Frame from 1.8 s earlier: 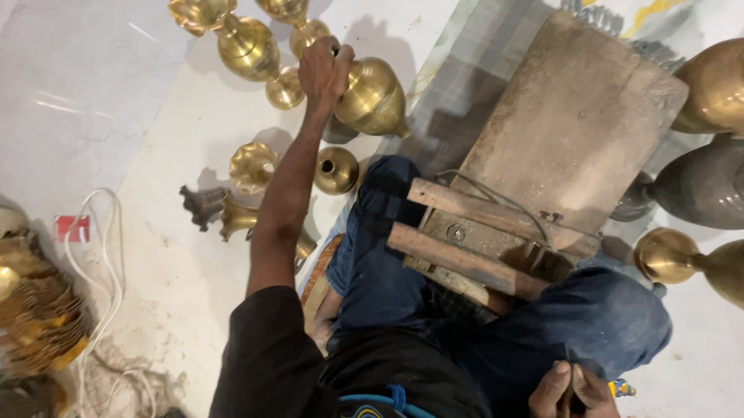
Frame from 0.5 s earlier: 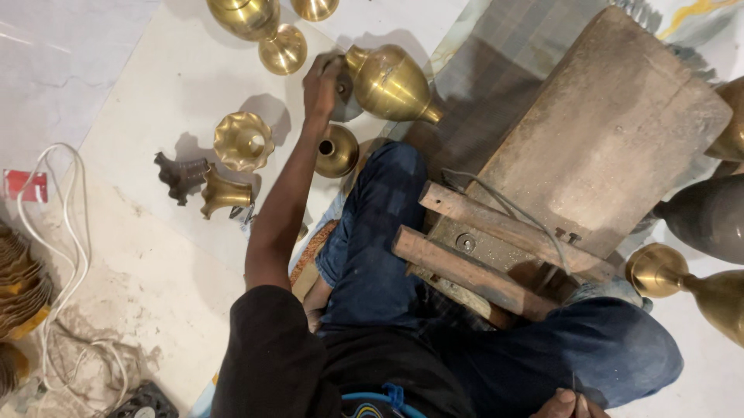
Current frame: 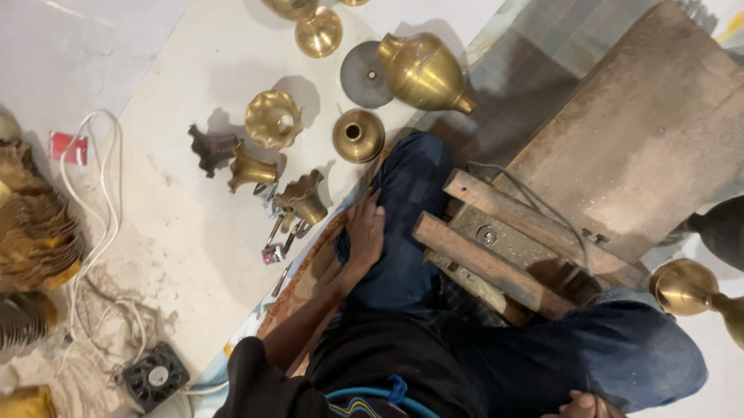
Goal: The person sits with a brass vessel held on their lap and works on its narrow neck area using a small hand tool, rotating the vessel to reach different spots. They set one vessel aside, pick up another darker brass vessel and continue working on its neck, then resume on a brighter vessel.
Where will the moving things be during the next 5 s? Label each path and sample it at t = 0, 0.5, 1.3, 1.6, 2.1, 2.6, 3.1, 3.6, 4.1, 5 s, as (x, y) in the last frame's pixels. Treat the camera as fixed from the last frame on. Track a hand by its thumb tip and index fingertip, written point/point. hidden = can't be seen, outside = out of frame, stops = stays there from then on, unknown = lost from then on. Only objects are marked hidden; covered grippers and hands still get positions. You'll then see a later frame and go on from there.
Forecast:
dark brass vase body: (723, 231) (723, 231) (723, 231) (723, 231) (728, 208) (737, 200) (641, 185) (503, 261) (490, 290) (468, 274)
dark vase pedestal base: (673, 226) (673, 226) (673, 226) (673, 226) (662, 227) (691, 247) outside (669, 368) (631, 410) outside
thin metal hand tool: (588, 392) (573, 392) (542, 393) (526, 379) (521, 380) (527, 369) hidden hidden hidden hidden
left hand: (377, 205)/(374, 188) (366, 214)/(364, 198) (454, 130)/(463, 121) (700, 180)/outside outside outside (652, 213)/(734, 127) (440, 260)/(456, 229) (455, 257)/(474, 217) (450, 220)/(471, 201)

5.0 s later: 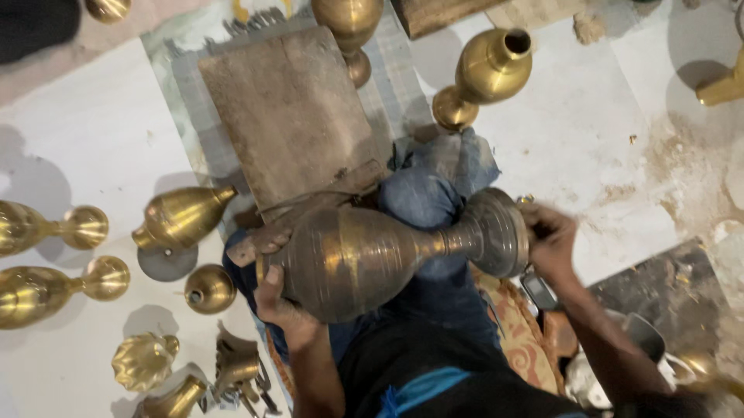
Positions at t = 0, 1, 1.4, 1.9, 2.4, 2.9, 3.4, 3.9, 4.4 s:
dark brass vase body: (349, 262) (351, 270) (351, 271) (344, 274) (359, 317) (377, 341) (372, 333) (377, 343) (391, 351)
dark vase pedestal base: (492, 233) (488, 245) (491, 253) (469, 286) (553, 208) (542, 234) stops
thin metal hand tool: hidden hidden hidden hidden hidden (567, 236) (509, 284) (475, 335) (484, 347)
left hand: (269, 269)/(271, 243) (293, 277)/(286, 260) (285, 281)/(288, 263) (313, 276)/(282, 266) (284, 341)/(282, 313) (315, 347)/(317, 325) (304, 321)/(323, 305) (311, 348)/(315, 320) (334, 344)/(332, 330)
right hand: (509, 233)/(509, 230) (517, 290)/(511, 277) (514, 291)/(502, 280) (497, 311)/(494, 300) (562, 204)/(562, 211) (561, 239)/(558, 235) (503, 276)/(496, 254) (466, 333)/(464, 327) (473, 351)/(479, 343)

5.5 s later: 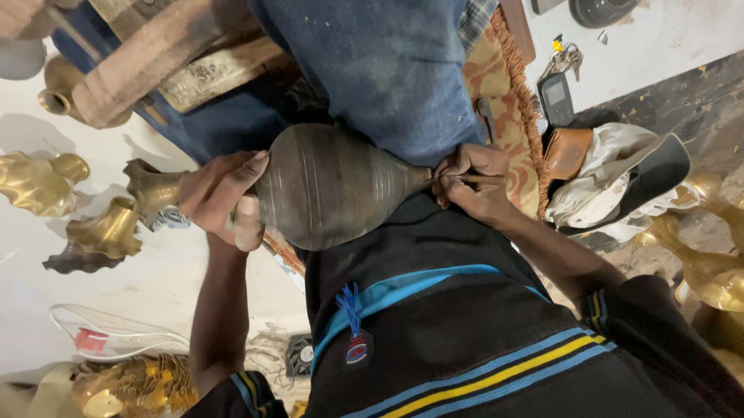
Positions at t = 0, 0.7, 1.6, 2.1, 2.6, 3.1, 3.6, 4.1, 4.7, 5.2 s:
thin metal hand tool: (471, 179) (474, 187) (470, 192) (468, 196) (469, 193) (469, 195) (471, 193) (471, 196) (471, 192) (474, 191)
left hand: (253, 193)/(261, 152) (240, 182)/(253, 156) (245, 197)/(256, 155) (233, 174)/(249, 158) (251, 197)/(262, 150) (234, 162)/(248, 162) (248, 195)/(260, 147) (234, 164)/(249, 174) (243, 173)/(252, 145) (246, 173)/(254, 148)

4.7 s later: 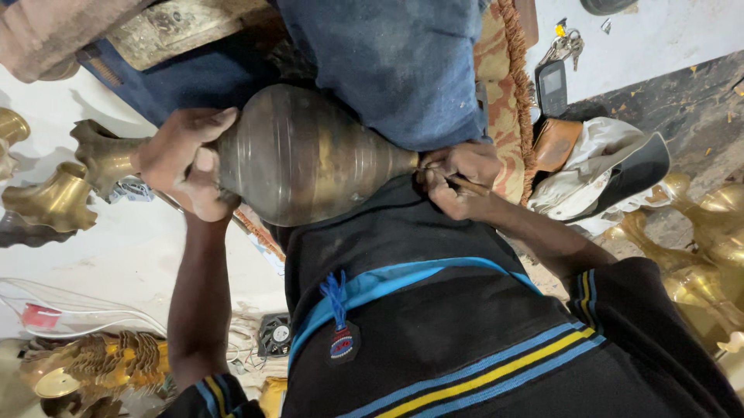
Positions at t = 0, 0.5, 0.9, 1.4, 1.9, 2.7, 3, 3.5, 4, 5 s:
left hand: (215, 148)/(226, 115) (219, 149)/(229, 120) (210, 153)/(227, 108) (207, 137)/(209, 137) (217, 132)/(224, 116) (226, 179)/(235, 107) (219, 148)/(232, 110) (213, 133)/(231, 114) (224, 156)/(238, 112) (221, 134)/(229, 108)

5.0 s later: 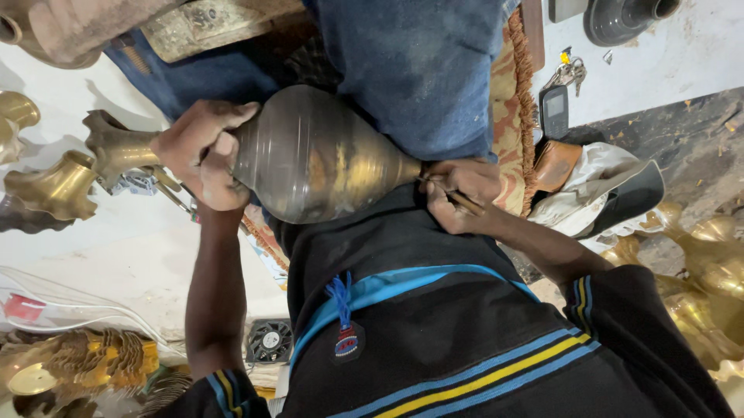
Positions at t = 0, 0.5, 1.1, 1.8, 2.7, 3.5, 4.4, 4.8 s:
left hand: (237, 131)/(245, 107) (235, 127)/(242, 116) (222, 122)/(242, 124) (222, 134)/(235, 121) (225, 132)/(242, 114) (224, 127)/(238, 123) (244, 161)/(244, 106) (224, 132)/(238, 108)

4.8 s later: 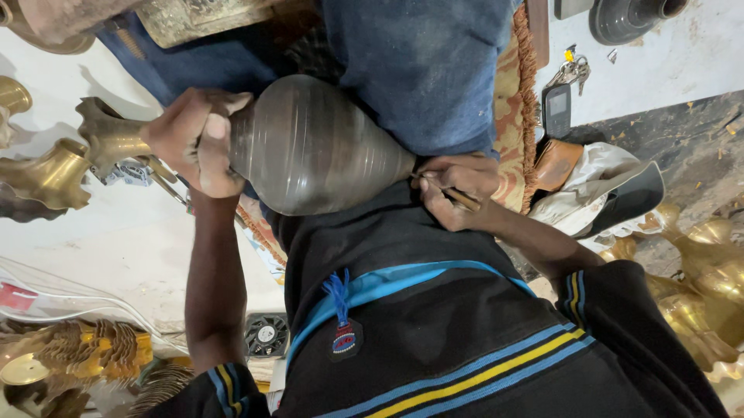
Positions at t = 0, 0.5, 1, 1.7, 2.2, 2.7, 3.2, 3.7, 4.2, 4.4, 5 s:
left hand: (221, 122)/(236, 98) (227, 111)/(218, 98) (222, 110)/(235, 103) (231, 121)/(247, 89) (228, 117)/(233, 86) (222, 106)/(234, 95) (221, 127)/(248, 85) (223, 98)/(233, 104) (226, 108)/(240, 92) (227, 89)/(234, 94) (236, 101)/(244, 95)

